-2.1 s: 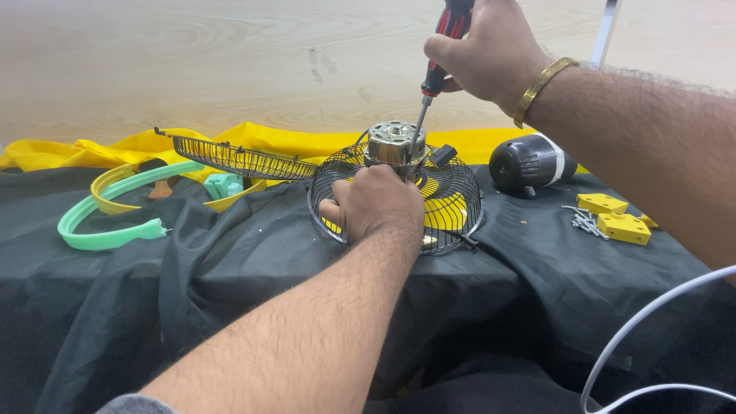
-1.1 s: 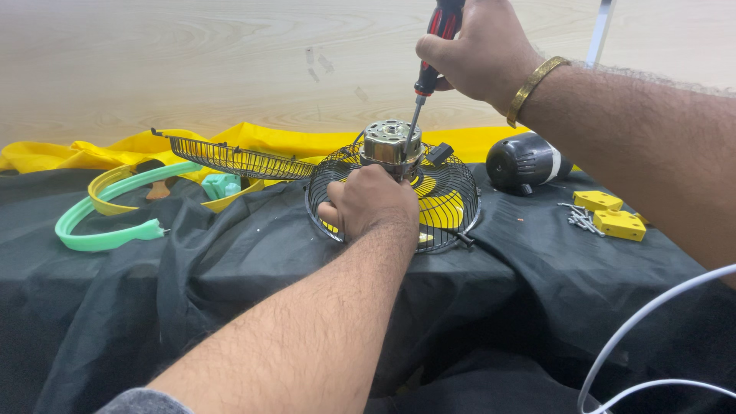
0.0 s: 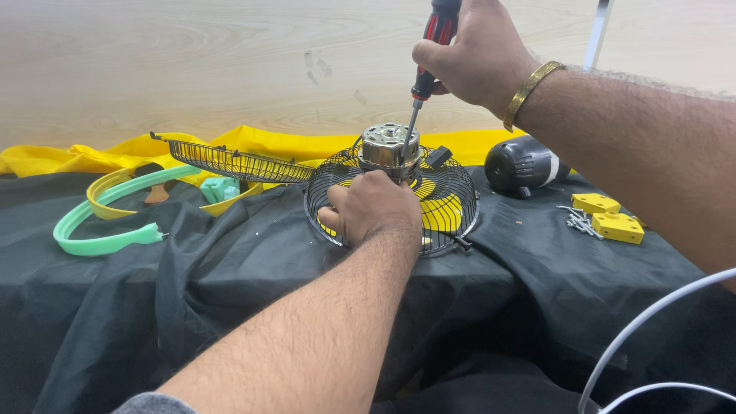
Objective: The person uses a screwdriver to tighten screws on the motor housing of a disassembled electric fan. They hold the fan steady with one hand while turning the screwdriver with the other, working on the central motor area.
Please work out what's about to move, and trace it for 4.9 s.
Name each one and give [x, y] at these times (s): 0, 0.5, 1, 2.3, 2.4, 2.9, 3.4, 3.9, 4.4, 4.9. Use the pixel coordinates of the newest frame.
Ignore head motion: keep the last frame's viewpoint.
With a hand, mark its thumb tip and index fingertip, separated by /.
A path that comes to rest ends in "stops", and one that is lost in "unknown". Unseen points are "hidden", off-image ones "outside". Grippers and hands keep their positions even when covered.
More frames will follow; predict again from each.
red and black screwdriver: [424, 80] [422, 81] [421, 82] [423, 82] [423, 82] [424, 82] [432, 78] [394, 90] [422, 87] [405, 87]
left hand: [405, 187]/[380, 198] [404, 189]/[377, 198] [406, 190]/[378, 201] [401, 189]/[376, 197] [398, 191]/[376, 194] [398, 193]/[386, 198] [504, 227]/[503, 226] [508, 210]/[500, 203] [444, 185]/[434, 182] [370, 177]/[359, 169]
right hand: [419, 48]/[443, 27] [417, 50]/[439, 34] [416, 51]/[437, 34] [419, 52]/[448, 17] [419, 52]/[449, 17] [420, 51]/[449, 22] [434, 52]/[440, 49] [400, 58]/[399, 65] [433, 57]/[430, 68] [418, 62]/[409, 55]

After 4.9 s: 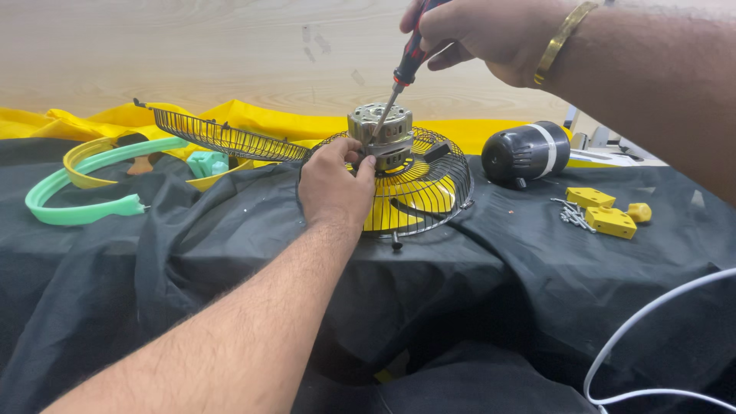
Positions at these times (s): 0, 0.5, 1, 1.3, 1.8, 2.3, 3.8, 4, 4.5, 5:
red and black screwdriver: [409, 63] [490, 163] [462, 196] [460, 201] [461, 203] [461, 203] [470, 201] [469, 194] [493, 193] [467, 196]
small silver screw: hidden hidden hidden hidden hidden hidden [381, 110] [400, 149] [375, 185] [430, 187]
left hand: [368, 161]/[357, 152] [368, 174]/[353, 157] [376, 170]/[359, 153] [387, 152]/[367, 152] [360, 156]/[359, 155] [375, 174]/[358, 156] [387, 112]/[378, 122] [402, 155]/[394, 158] [373, 189]/[372, 181] [456, 235]/[465, 238]
right hand: [425, 37]/[416, 28] [519, 150]/[559, 135] [488, 191]/[517, 183] [485, 199]/[508, 195] [485, 201]/[507, 198] [483, 202]/[506, 198] [495, 198]/[500, 202] [506, 197]/[495, 199] [529, 204]/[513, 205] [497, 216]/[475, 199]

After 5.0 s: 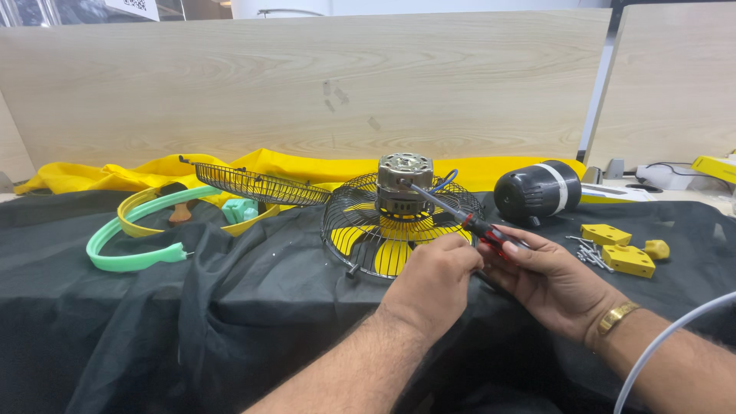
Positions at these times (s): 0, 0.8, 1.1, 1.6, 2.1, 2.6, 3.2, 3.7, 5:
red and black screwdriver: [480, 228] [512, 196] [604, 189] [596, 218] [607, 208] [562, 179] [488, 172] [464, 152] [429, 105]
small silver screw: [444, 220] [518, 221] hidden hidden hidden hidden hidden hidden hidden
left hand: [470, 265]/[479, 268] [420, 251]/[409, 218] [374, 240]/[347, 205] [369, 245]/[364, 214] [367, 244]/[363, 217] [391, 275]/[366, 221] stops
right hand: [509, 246]/[488, 230] [539, 225]/[537, 207] [611, 208]/[622, 192] [599, 238]/[615, 221] [607, 228]/[630, 216] [577, 200]/[612, 181] [496, 162]/[527, 144] [469, 140]/[494, 122] [416, 59]/[435, 49]

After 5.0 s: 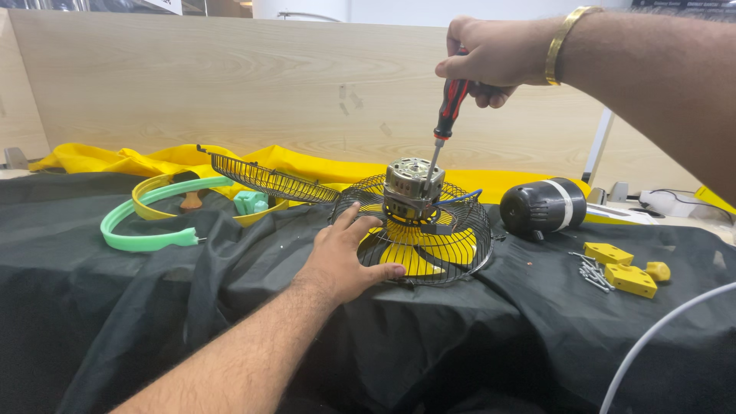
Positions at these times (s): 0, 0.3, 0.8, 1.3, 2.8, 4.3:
red and black screwdriver: [449, 115] [460, 118] [458, 117] [452, 113] [460, 119] [466, 128]
right hand: [440, 70]/[459, 62] [460, 72]/[471, 71] [463, 80]/[466, 77] [455, 82]/[479, 87] [461, 93]/[473, 95] [451, 101]/[478, 105]

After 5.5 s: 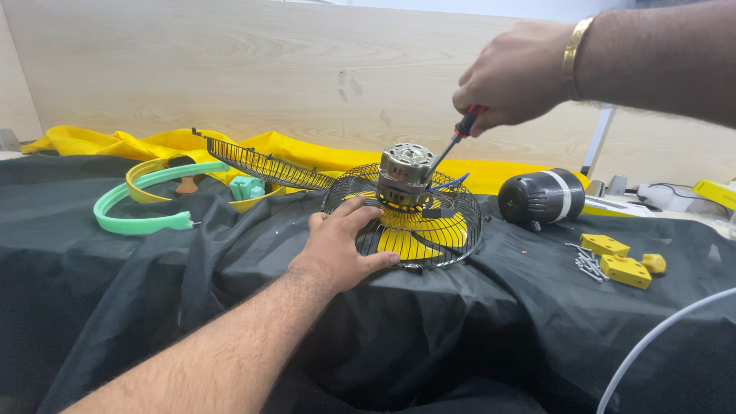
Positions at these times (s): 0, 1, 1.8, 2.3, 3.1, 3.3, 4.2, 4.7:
red and black screwdriver: [466, 123] [471, 134] [467, 123] [470, 115] [462, 121] [454, 112] [443, 106] [444, 109]
right hand: [477, 141]/[487, 115] [468, 146]/[498, 125] [475, 139]/[470, 109] [464, 69]/[498, 92] [464, 111]/[488, 94] [469, 115]/[466, 94] [434, 78]/[447, 73] [444, 83]/[451, 80]

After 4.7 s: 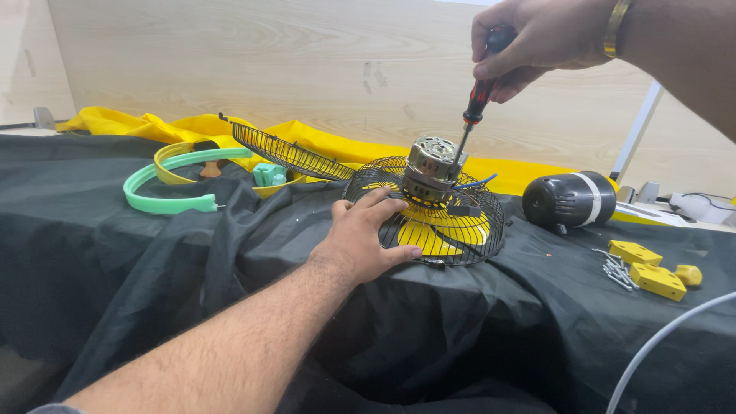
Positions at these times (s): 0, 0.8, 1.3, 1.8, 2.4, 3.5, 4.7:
red and black screwdriver: [477, 101] [484, 97] [476, 100] [485, 103] [497, 105] [501, 120] [483, 114]
right hand: [480, 74]/[487, 71] [481, 44]/[510, 72] [477, 71]/[486, 70] [464, 70]/[480, 78] [506, 61]/[529, 67] [510, 108]/[528, 106] [503, 121]/[488, 106]

